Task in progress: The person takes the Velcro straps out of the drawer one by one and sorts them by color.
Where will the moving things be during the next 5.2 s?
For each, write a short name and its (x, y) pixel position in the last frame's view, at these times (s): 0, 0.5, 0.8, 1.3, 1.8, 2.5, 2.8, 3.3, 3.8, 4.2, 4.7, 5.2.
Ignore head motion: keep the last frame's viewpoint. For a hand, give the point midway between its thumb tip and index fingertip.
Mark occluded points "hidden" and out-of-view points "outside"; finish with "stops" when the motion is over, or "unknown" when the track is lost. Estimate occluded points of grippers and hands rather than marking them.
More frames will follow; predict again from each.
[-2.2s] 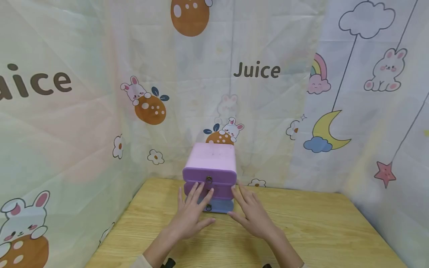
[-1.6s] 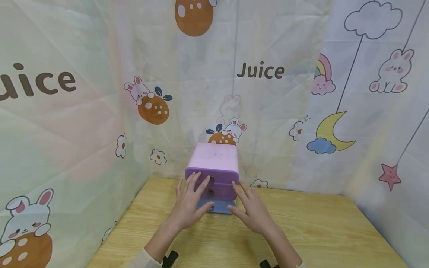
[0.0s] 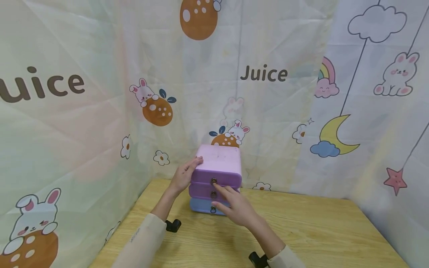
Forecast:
purple plastic drawer with metal pull: (216, 179) (216, 179) (216, 179) (215, 179) (216, 179) (215, 180) (214, 181) (214, 182) (214, 184) (213, 186) (213, 189) (213, 192)
right hand: (214, 195) (213, 196) (212, 196) (215, 188) (217, 184) (215, 187) (214, 190) (214, 193) (214, 198) (213, 201) (212, 205) (212, 208)

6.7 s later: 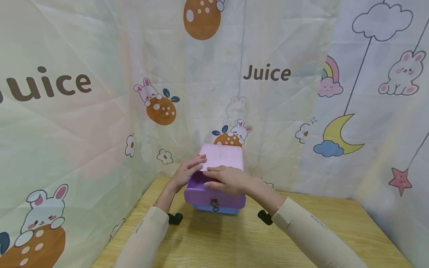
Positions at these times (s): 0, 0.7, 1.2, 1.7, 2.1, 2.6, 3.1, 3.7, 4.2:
red rolled Velcro strap: hidden hidden (228, 185) (228, 185) (230, 185) (231, 186) (229, 185) (227, 174) (236, 169)
right hand: (205, 180) (219, 184) (221, 188) (223, 189) (225, 188) (228, 191) (226, 190) (224, 176) (234, 172)

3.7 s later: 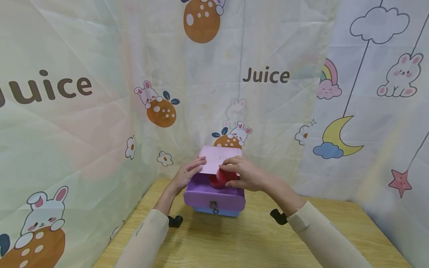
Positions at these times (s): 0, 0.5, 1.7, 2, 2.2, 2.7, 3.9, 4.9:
red rolled Velcro strap: (227, 176) (235, 171) (260, 180) (260, 188) (259, 192) (261, 199) (261, 204) (261, 204)
right hand: (224, 177) (233, 174) (258, 185) (259, 194) (260, 199) (261, 205) (254, 185) (241, 166)

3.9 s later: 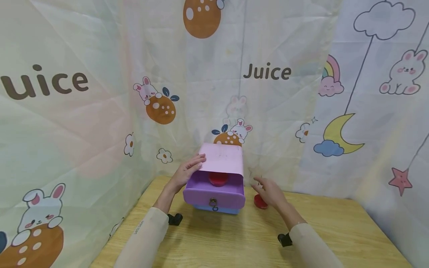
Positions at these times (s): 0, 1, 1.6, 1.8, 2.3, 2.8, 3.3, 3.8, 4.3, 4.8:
right hand: (254, 183) (241, 164) (225, 176) (224, 179) (221, 184) (218, 186) (219, 187) (223, 193) stops

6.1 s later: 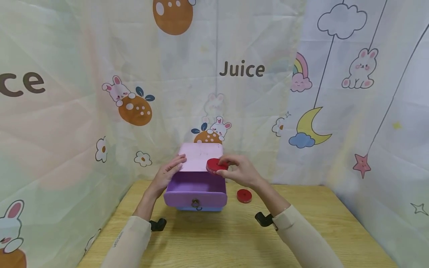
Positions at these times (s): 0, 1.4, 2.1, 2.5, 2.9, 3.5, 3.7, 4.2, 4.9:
red rolled Velcro strap: (217, 166) (241, 180) (244, 195) (245, 202) (247, 208) stops
right hand: (219, 171) (243, 186) (246, 202) (249, 209) (250, 214) (249, 214) (249, 211) (236, 181) (224, 173)

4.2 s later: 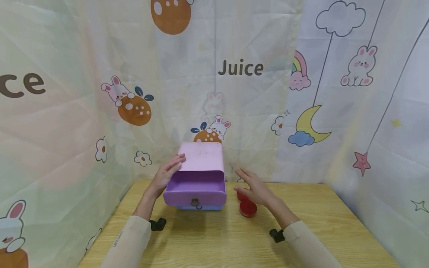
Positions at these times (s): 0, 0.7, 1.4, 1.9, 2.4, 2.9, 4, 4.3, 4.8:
purple plastic drawer with metal pull: (196, 192) (196, 192) (196, 192) (196, 192) (195, 192) (195, 192) (196, 187) (196, 183) (197, 179)
right hand: (236, 180) (223, 172) (205, 186) (201, 199) (196, 212) (199, 216) (194, 199) (197, 193) (198, 188)

